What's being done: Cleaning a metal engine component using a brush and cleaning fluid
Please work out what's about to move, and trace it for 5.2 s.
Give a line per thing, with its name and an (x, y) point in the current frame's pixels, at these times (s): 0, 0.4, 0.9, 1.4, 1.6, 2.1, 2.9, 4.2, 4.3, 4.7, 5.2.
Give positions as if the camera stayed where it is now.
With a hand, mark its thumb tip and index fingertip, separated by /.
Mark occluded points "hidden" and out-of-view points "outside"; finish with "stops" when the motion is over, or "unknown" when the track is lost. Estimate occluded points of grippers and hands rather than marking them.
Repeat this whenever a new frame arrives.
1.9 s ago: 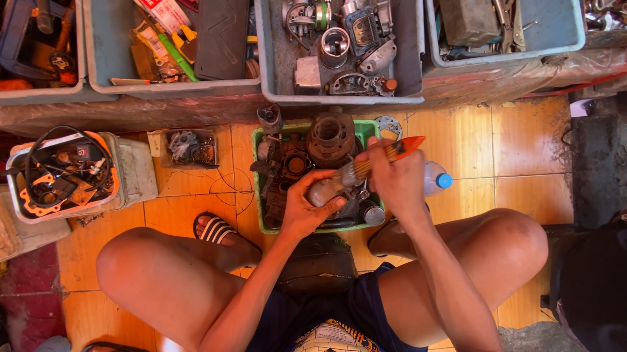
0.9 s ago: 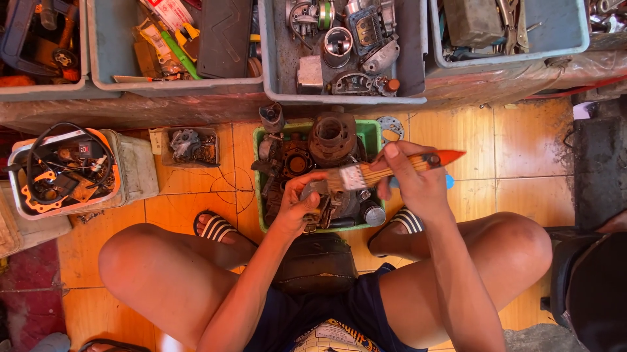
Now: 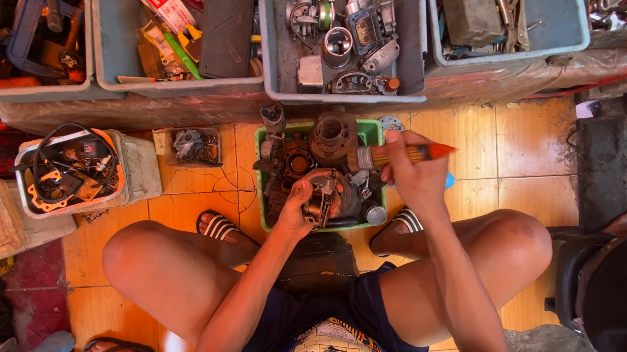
wooden paintbrush with red tip: (397, 154) (383, 164) (372, 168) (371, 165) (367, 169) (372, 163) (349, 195) (352, 186) (343, 190) (344, 191) (367, 176)
small metal carburetor body: (321, 199) (317, 199) (311, 185) (310, 182) (310, 183) (308, 183) (319, 185) (322, 187) (320, 188) (316, 182) (302, 176)
left hand: (304, 178)/(334, 172) (298, 174)/(335, 175) (290, 162)/(321, 153) (285, 161)/(319, 153) (285, 161)/(319, 153) (284, 164)/(318, 154) (298, 167)/(317, 156) (307, 165)/(309, 165) (308, 166)/(307, 166) (299, 163)/(311, 159) (282, 157)/(299, 152)
right hand: (390, 131)/(379, 154) (386, 137)/(367, 160) (358, 148)/(349, 169) (377, 149)/(360, 164) (370, 150)/(354, 168) (373, 139)/(358, 161) (334, 180)/(336, 191) (343, 166)/(338, 189) (331, 174)/(336, 198) (338, 174)/(338, 202) (369, 158)/(356, 178)

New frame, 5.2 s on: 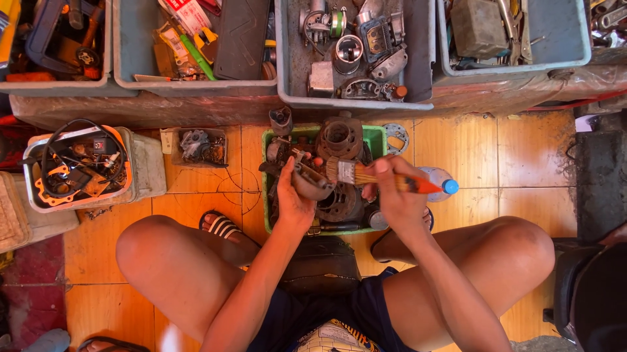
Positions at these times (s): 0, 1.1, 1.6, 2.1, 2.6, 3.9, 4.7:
wooden paintbrush with red tip: (378, 178) (358, 194) (364, 176) (376, 170) (373, 169) (361, 178) (360, 180)
small metal carburetor body: (311, 178) (322, 195) (328, 195) (326, 196) (334, 190) (332, 204) (330, 202)
left hand: (292, 159)/(308, 154) (302, 180)/(312, 174) (316, 172)/(325, 167) (296, 167)/(321, 168) (311, 163)/(331, 167) (300, 180)/(311, 177) (308, 169)/(318, 166)
right hand: (381, 160)/(367, 180) (336, 181)/(346, 204) (357, 156)/(349, 179) (381, 149)/(363, 165) (381, 147)/(361, 162) (359, 161)/(351, 180) (353, 164)/(352, 186)

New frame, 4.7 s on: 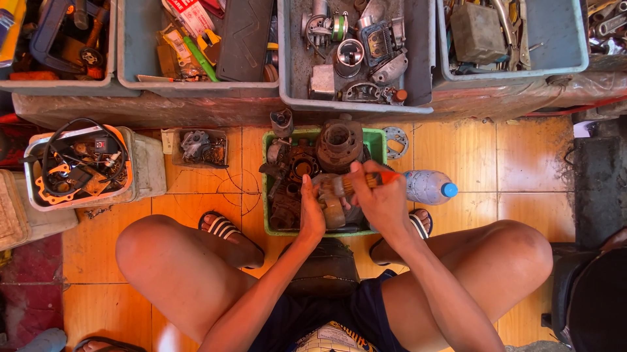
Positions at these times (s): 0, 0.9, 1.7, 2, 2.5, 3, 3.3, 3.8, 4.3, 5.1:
wooden paintbrush with red tip: (361, 182) (377, 175) (367, 176) (359, 180) (358, 181) (367, 174) (376, 171) (375, 176) (356, 184) (368, 181)
small metal carburetor body: (330, 204) (337, 187) (321, 189) (316, 194) (325, 192) (337, 196) (335, 191) (336, 193) (328, 194) (321, 188)
left hand: (309, 171)/(319, 168) (319, 167)/(335, 170) (301, 166)/(320, 166) (297, 168)/(309, 172) (301, 162)/(315, 166) (318, 172)/(332, 186) (302, 168)/(341, 176) (320, 167)/(338, 165) (301, 165)/(316, 167) (283, 169)/(300, 175)
right hand: (354, 166)/(353, 187) (379, 154)/(361, 170) (367, 157)/(352, 171) (358, 161)/(345, 174) (356, 164)/(343, 175) (368, 156)/(354, 169) (373, 152)/(363, 165) (373, 158)/(361, 172) (351, 172)/(348, 188) (363, 163)/(355, 183)

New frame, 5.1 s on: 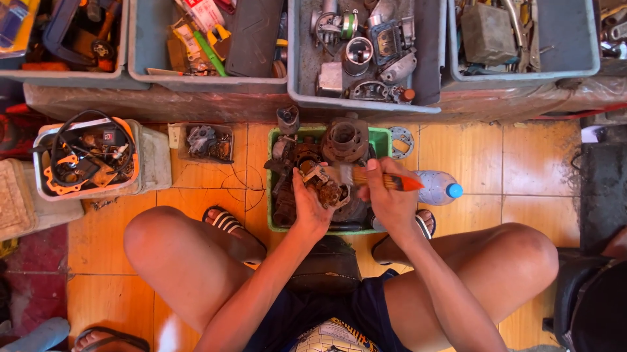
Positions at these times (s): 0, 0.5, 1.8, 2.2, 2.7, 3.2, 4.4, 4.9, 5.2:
wooden paintbrush with red tip: (374, 179) (352, 187) (362, 187) (360, 186) (360, 180) (367, 183) (371, 178) (382, 174) (387, 169)
small metal carburetor body: (326, 186) (329, 192) (310, 182) (311, 184) (330, 194) (333, 196) (337, 201) (341, 196) (342, 199)
left hand: (289, 165)/(305, 172) (303, 161)/(319, 169) (281, 166)/(297, 169) (278, 169)/(289, 172) (300, 161)/(302, 159) (305, 154)/(304, 155) (307, 155)/(307, 170) (315, 174)/(334, 173) (316, 173)/(338, 175)
right hand: (370, 162)/(362, 181) (340, 177)/(349, 196) (356, 171)/(353, 193) (358, 171)/(352, 190) (358, 164)/(354, 182) (365, 168)/(360, 185) (364, 161)/(359, 181) (382, 155)/(368, 171) (386, 151)/(374, 168)

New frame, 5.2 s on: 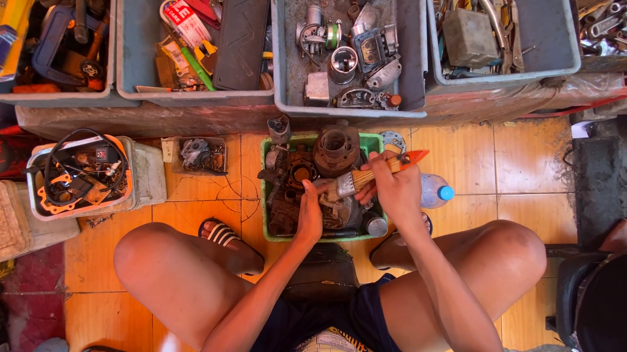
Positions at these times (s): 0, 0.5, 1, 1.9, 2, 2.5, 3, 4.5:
wooden paintbrush with red tip: (374, 174) (375, 178) (382, 177) (375, 184) (372, 186) (375, 187) (361, 198) (340, 196)
small metal carburetor body: (334, 205) (334, 209) (325, 205) (323, 204) (324, 204) (324, 204) (321, 200) (315, 197)
left hand: (305, 180)/(330, 181) (317, 188)/(336, 187) (303, 177)/(337, 177) (301, 178)/(336, 182) (296, 179)/(329, 182) (299, 177)/(331, 181) (292, 169)/(296, 171) (281, 177)/(282, 179)
right hand: (372, 156)/(361, 173) (371, 161)/(360, 178) (374, 158)/(367, 178) (367, 165)/(359, 182) (364, 168)/(358, 186) (372, 167)/(366, 187) (354, 180)/(354, 201) (329, 183)/(335, 205)

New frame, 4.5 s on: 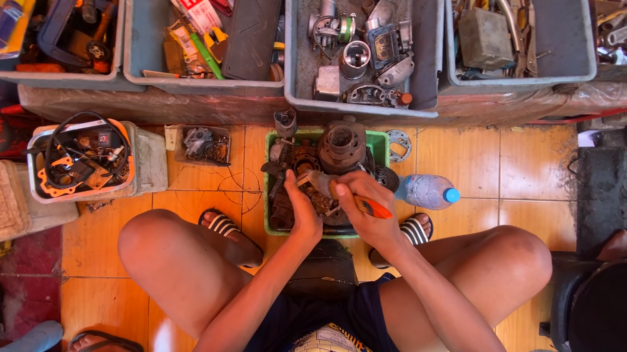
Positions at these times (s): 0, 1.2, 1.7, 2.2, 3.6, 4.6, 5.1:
wooden paintbrush with red tip: (349, 195) (370, 186) (370, 193) (362, 192) (348, 198) (347, 194) (342, 195)
small metal carburetor body: (320, 194) (319, 193) (323, 195) (322, 195) (309, 185) (312, 190) (307, 194)
left hand: (288, 172)/(287, 174) (281, 168)/(290, 170) (290, 167)/(330, 171) (292, 168)/(328, 169) (270, 162)/(297, 175) (303, 165)/(297, 172) (291, 169)/(294, 184)
right hand: (339, 180)/(342, 203) (364, 170)/(359, 190) (362, 178)/(365, 199) (352, 183)/(362, 204) (336, 182)/(340, 201) (333, 182)/(335, 197) (328, 185)/(335, 204)

